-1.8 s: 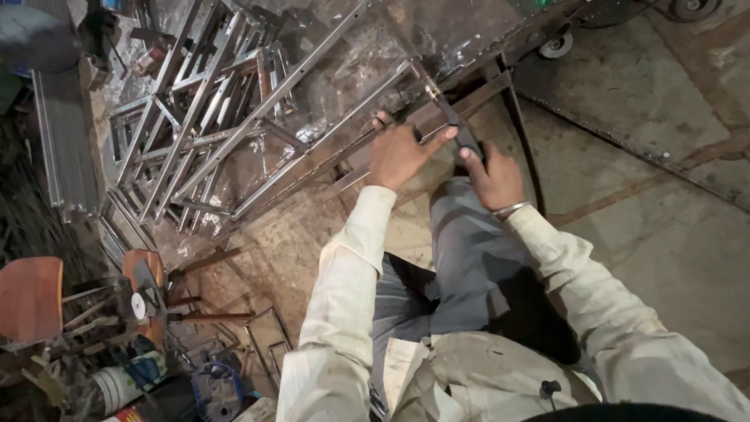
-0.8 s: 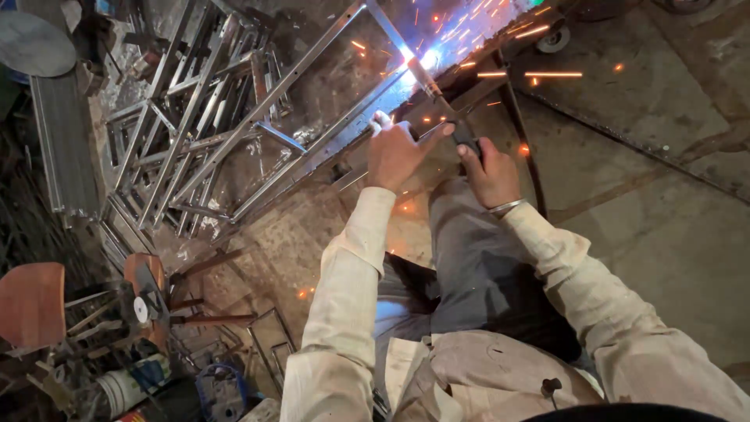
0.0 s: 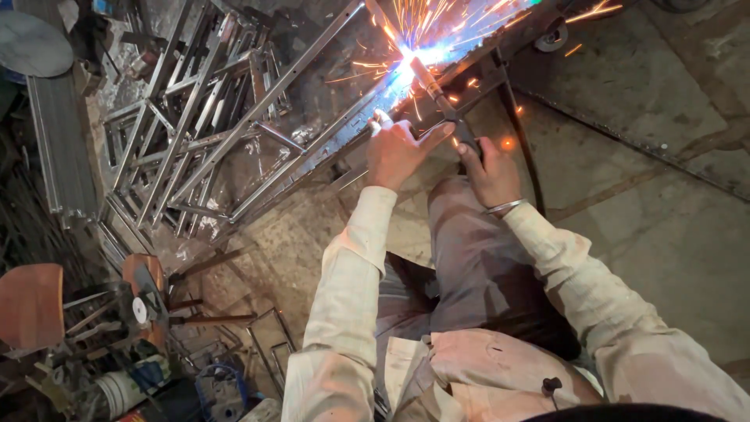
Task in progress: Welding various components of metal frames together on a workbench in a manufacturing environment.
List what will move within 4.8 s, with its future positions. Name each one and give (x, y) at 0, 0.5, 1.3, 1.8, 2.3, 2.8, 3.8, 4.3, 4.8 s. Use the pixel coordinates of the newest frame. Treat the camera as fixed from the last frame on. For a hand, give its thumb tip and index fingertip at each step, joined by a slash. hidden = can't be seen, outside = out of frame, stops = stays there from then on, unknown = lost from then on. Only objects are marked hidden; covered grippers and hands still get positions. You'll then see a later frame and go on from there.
welding torch with black handle: (451, 116) (453, 116) (462, 112) (440, 83) (437, 81) stops
left hand: (449, 132)/(403, 141) (452, 130)/(406, 143) (455, 128)/(405, 131) (440, 122)/(418, 142) (439, 118)/(418, 139) (435, 119)/(413, 127) (437, 116)/(411, 144) (438, 118)/(415, 142) (439, 118)/(415, 138)
right hand: (461, 146)/(472, 150) (462, 145)/(474, 148) (467, 140)/(474, 146) (451, 117)/(452, 118) (448, 114)/(452, 113) (446, 112)/(449, 118) stops

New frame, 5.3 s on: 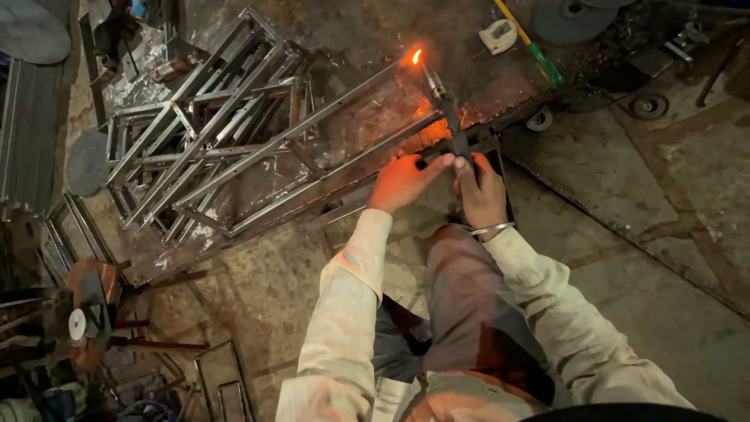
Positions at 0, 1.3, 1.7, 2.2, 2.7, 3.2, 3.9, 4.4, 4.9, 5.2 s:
welding torch with black handle: (456, 132) (523, 160) (409, 123) (276, 194) (284, 175) (271, 188) (279, 182) (284, 182) (284, 182) (306, 191)
left hand: (449, 162)/(419, 184) (412, 180)/(396, 170) (310, 197)/(320, 189) (324, 196)/(311, 177) (318, 198)/(320, 177) (272, 220)/(289, 182) (286, 209)/(296, 179) (296, 204)/(311, 173) (297, 205)/(306, 178) (318, 217)/(324, 175)
right hand: (460, 160)/(457, 165) (541, 170)/(533, 181) (422, 125)/(413, 136) (301, 228)/(311, 210) (289, 226)/(296, 204) (291, 224)/(299, 196) (299, 220)/(307, 194) (293, 226)/(300, 196) (298, 221)/(304, 194) (315, 232)/(328, 210)

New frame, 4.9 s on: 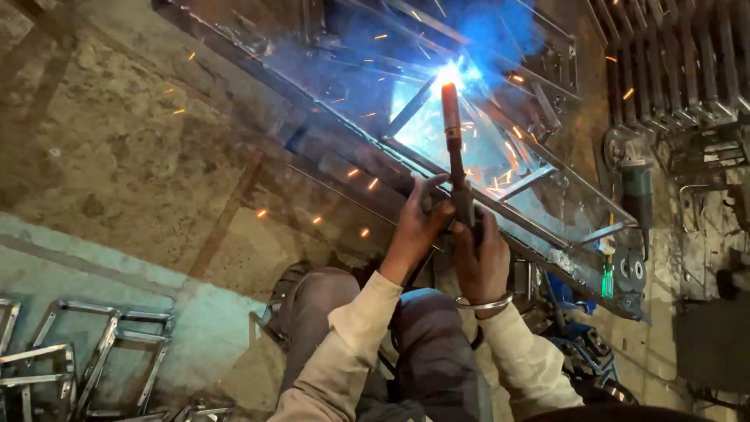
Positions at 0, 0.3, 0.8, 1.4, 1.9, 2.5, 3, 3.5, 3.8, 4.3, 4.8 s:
welding torch with black handle: (457, 173) (443, 190) (433, 195) (432, 204) (434, 207) (435, 206) (429, 204) (426, 207) (423, 204) (483, 232) (475, 265)
left hand: (453, 202)/(444, 178) (441, 221)/(431, 179) (425, 218)/(434, 193) (422, 215)/(448, 185) (426, 214)/(449, 192) (425, 217)/(450, 198) (418, 221)/(443, 194) (415, 218)/(443, 193) (415, 222)/(443, 194) (411, 205)/(412, 191) (371, 56)/(359, 66)
right hand: (458, 221)/(470, 205) (452, 239)/(456, 226) (439, 244)/(448, 228) (438, 247)/(450, 231) (439, 248)/(447, 235) (440, 248)/(449, 232) (435, 247)/(444, 232) (432, 247)/(439, 234) (430, 246)/(436, 234) (486, 266)/(483, 252) (478, 292)/(468, 294)

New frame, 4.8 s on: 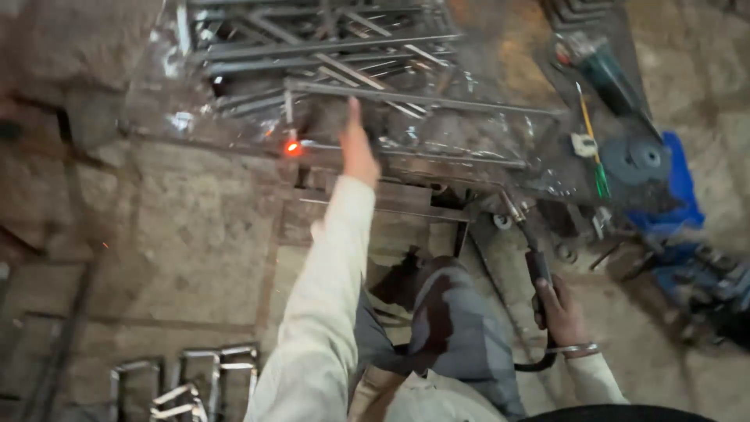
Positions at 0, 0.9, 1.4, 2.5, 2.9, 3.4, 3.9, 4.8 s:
welding torch with black handle: (533, 252) (474, 234) (485, 225) (491, 229) (489, 228) (489, 228) (486, 229) (458, 248)
long rectangular steel frame with crossbar: (417, 129) (507, 195) (522, 207) (523, 213) (524, 212) (523, 212) (525, 212) (482, 151)
left hand: (352, 101)/(359, 107) (433, 213)/(437, 238) (442, 231)/(446, 254) (439, 233)/(441, 261) stops
right hand: (542, 281)/(535, 284) (471, 261)/(477, 266) (479, 249)/(482, 257) (487, 247)/(487, 248) (485, 248)/(486, 248) (484, 248)/(486, 250) (483, 249)/(484, 251) (469, 280)/(465, 279)

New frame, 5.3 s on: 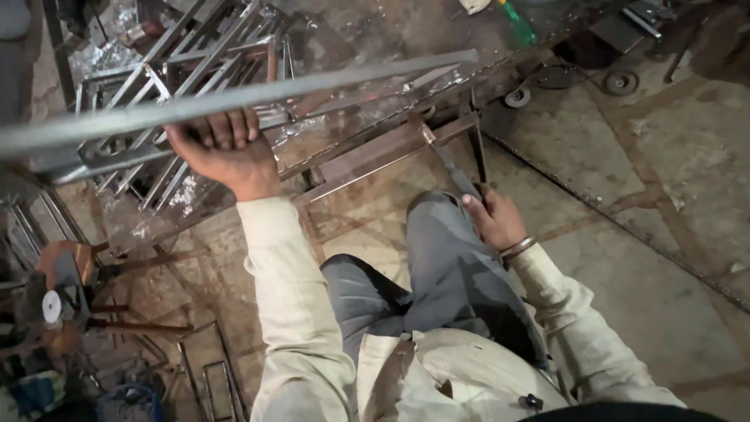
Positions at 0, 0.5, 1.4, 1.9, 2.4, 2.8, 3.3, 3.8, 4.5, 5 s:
welding torch with black handle: (452, 169) (453, 166) (451, 162) (478, 162) (494, 160) (510, 159) (482, 163) (453, 168) (450, 169) (469, 178)
long rectangular steel frame with crossbar: (311, 103) (345, 191) (308, 158) (339, 131) (336, 123) (327, 79) (292, 36) (280, 156) (290, 180) hidden
left hand: (164, 125)/(206, 144) (222, 218)/(254, 232) (232, 212)/(249, 211) (311, 186)/(316, 183) (398, 119)/(375, 114) (366, 40)/(335, 34) (123, 20)/(168, 52) (168, 180)/(213, 190) (159, 213)/(203, 217) outside
right hand: (465, 198)/(470, 196) (460, 199)/(478, 195) (464, 197)/(478, 192) (487, 194)/(492, 202) (501, 194)/(502, 198) (514, 191)/(515, 196) (493, 198)/(496, 196) (471, 203)/(488, 214) (467, 202)/(486, 208) (473, 199)/(481, 196)

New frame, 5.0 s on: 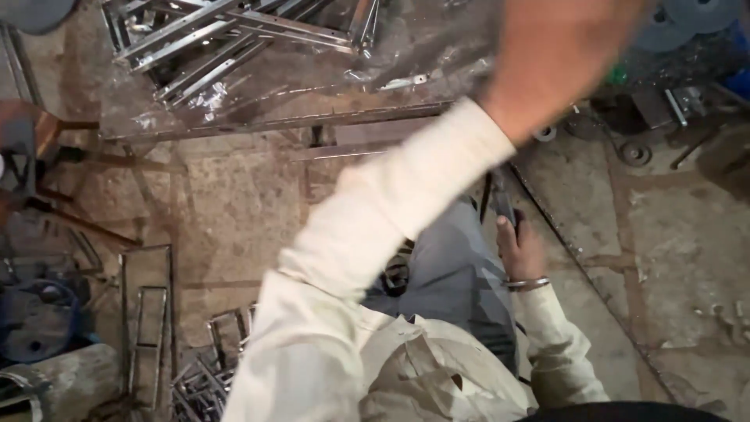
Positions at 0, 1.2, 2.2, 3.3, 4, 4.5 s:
welding torch with black handle: (502, 197) (462, 179) (465, 172) (464, 168) (467, 167) (525, 193)
long rectangular steel frame with crossbar: hidden (555, 155) (573, 167) (571, 154) (573, 154) hidden
left hand: outside (673, 285)/(680, 248) (699, 284)/(706, 258) (679, 272)/(702, 242) (705, 264)/(706, 226) unknown
right hand: (500, 217)/(502, 217) (471, 213)/(484, 200) (467, 203)/(491, 186) (463, 194)/(481, 182) (471, 199)/(490, 186) (526, 226)/(522, 236)

